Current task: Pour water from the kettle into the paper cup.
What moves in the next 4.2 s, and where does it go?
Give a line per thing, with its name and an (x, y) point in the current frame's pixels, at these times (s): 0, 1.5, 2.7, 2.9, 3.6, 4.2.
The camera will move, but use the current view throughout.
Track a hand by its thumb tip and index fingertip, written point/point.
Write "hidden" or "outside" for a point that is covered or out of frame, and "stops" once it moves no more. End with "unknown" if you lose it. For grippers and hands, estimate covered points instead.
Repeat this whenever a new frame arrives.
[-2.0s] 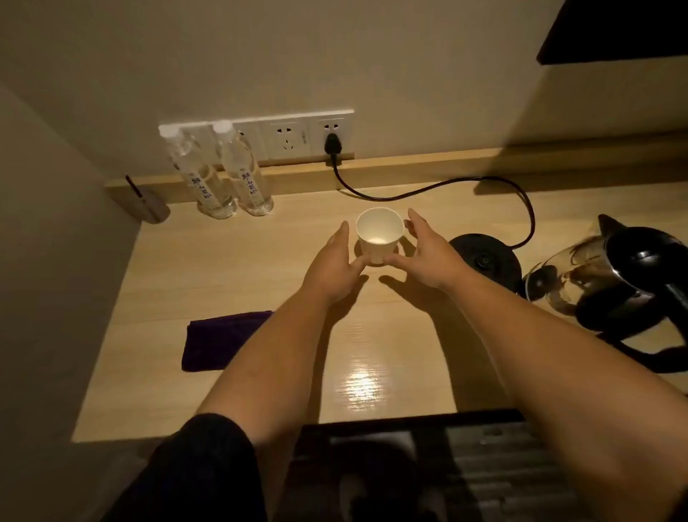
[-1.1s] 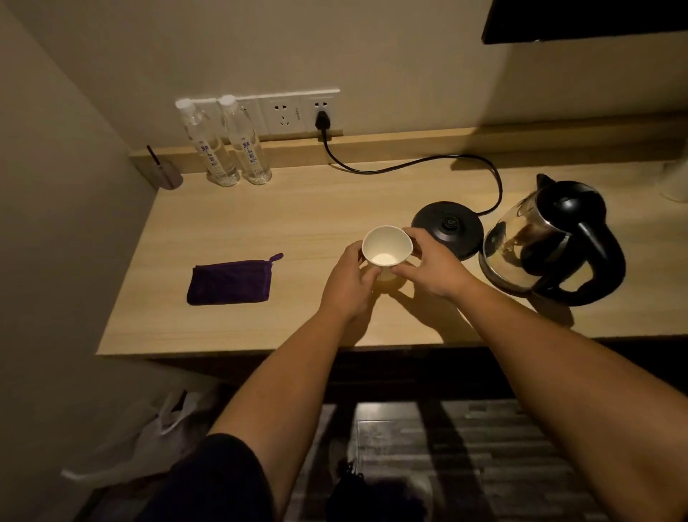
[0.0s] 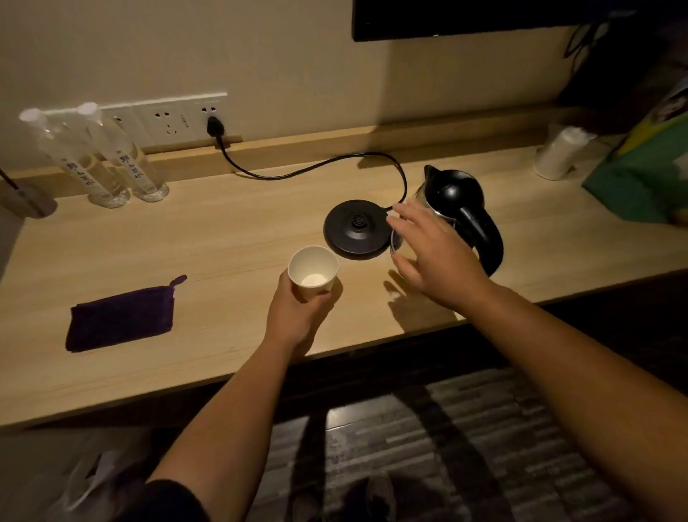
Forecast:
steel electric kettle with black handle: (451, 215) (409, 266) (409, 255) (408, 256) (412, 251) (414, 251)
right hand: (394, 254)/(390, 213) (398, 253)/(391, 221) (352, 235)/(355, 211) stops

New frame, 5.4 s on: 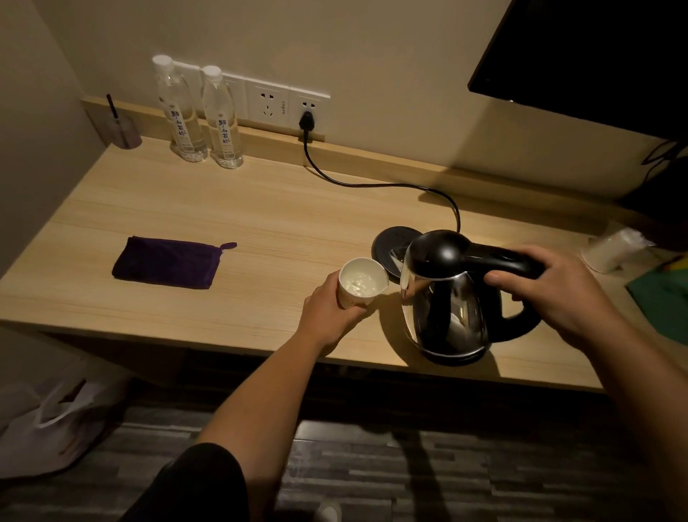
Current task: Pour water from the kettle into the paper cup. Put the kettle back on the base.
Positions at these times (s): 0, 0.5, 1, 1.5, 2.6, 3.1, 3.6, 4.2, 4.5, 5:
white paper cup: (361, 284) (363, 284) (360, 282) (361, 283) (330, 187) stops
steel electric kettle with black handle: (457, 296) (497, 287) (493, 283) (490, 282) stops
left hand: (371, 307)/(350, 272) (375, 305)/(352, 274) (367, 308)/(348, 274) (364, 306)/(350, 269) (322, 200)/(321, 177) (322, 209)/(318, 184) (322, 270)/(314, 247) stops
right hand: (488, 279)/(494, 256) (541, 297)/(555, 284) (531, 300)/(549, 287) (392, 315)/(404, 283) (332, 201)/(338, 176) (341, 212)/(348, 186) (369, 228)/(370, 201) (498, 282)/(508, 245) (518, 294)/(551, 260) (515, 289)/(542, 280)

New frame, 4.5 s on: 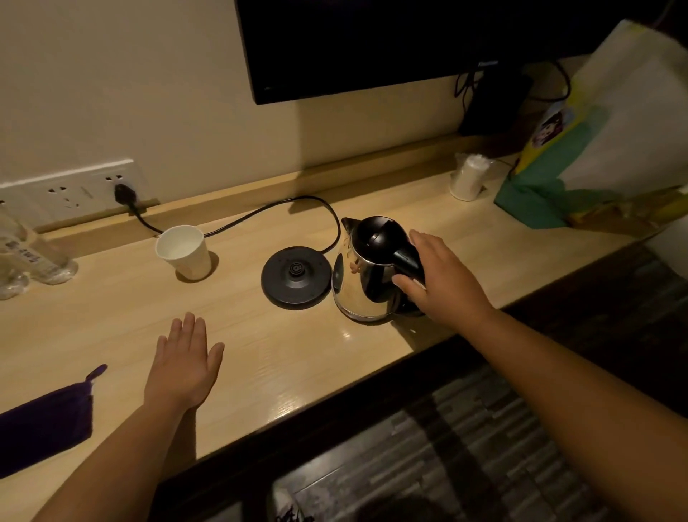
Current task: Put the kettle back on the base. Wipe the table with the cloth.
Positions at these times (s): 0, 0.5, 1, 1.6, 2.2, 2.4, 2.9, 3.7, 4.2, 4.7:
steel electric kettle with black handle: (373, 270) (375, 270) (321, 239) (300, 245) (297, 249) (297, 249) (298, 248) (298, 256) stops
left hand: (217, 341)/(196, 319) (216, 341)/(196, 318) (217, 340)/(197, 317) (216, 341)/(198, 318) (217, 341)/(197, 317) (217, 342)/(198, 317) (217, 341)/(197, 317) (36, 494)/outside outside outside
right hand: (394, 276)/(407, 230) (392, 271)/(411, 250) (340, 236)/(359, 214) (310, 238)/(328, 219) (303, 242)/(321, 223) (303, 243)/(321, 223) (301, 243)/(321, 211) (138, 420)/(140, 367) outside outside

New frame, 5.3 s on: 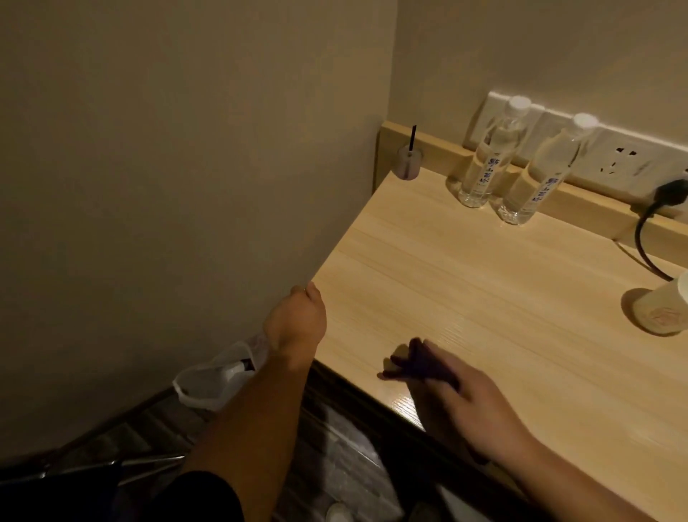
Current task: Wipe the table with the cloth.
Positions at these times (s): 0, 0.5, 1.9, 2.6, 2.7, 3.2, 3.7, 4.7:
purple cloth: (421, 366) (383, 214) (445, 222) (492, 467) (505, 499) (576, 227) (541, 310) (672, 354)
left hand: (307, 282)/(301, 299) (306, 285)/(304, 301) (307, 286)/(301, 304) (308, 286)/(294, 291) (320, 295)/(294, 286) (402, 328)/(372, 303) (400, 334)/(372, 308) (396, 333)/(370, 307)
right hand: (429, 379)/(410, 343) (359, 223)/(355, 203) (423, 229)/(419, 203) (466, 512)/(450, 454) outside/(454, 474) (582, 238)/(578, 217) (518, 325)/(513, 295) (682, 386)/outside

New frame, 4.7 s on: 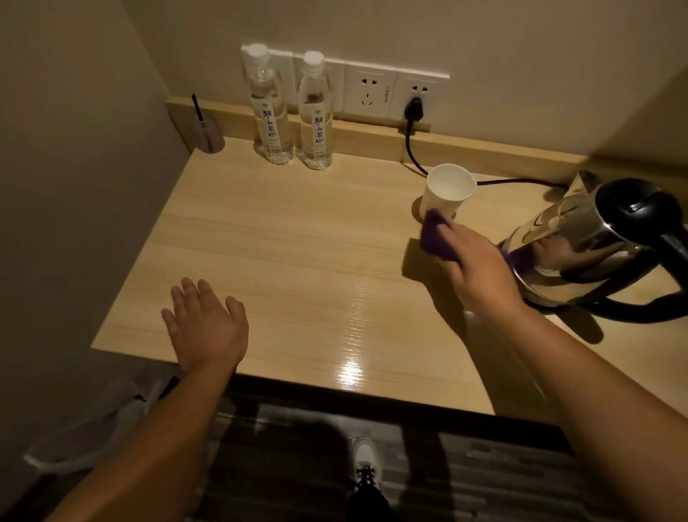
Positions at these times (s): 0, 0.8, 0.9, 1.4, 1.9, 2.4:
purple cloth: (439, 237) (505, 445) (491, 480) outside (296, 424) (306, 250)
left hand: (226, 301)/(196, 286) (225, 303)/(197, 285) (224, 312)/(204, 292) outside/(329, 416) (255, 416)/(273, 396) (246, 263)/(261, 254)
right hand: (438, 257)/(434, 222) (482, 478)/(463, 433) (490, 490)/(472, 454) outside/(335, 468) (328, 446)/(321, 394) (355, 277)/(346, 264)

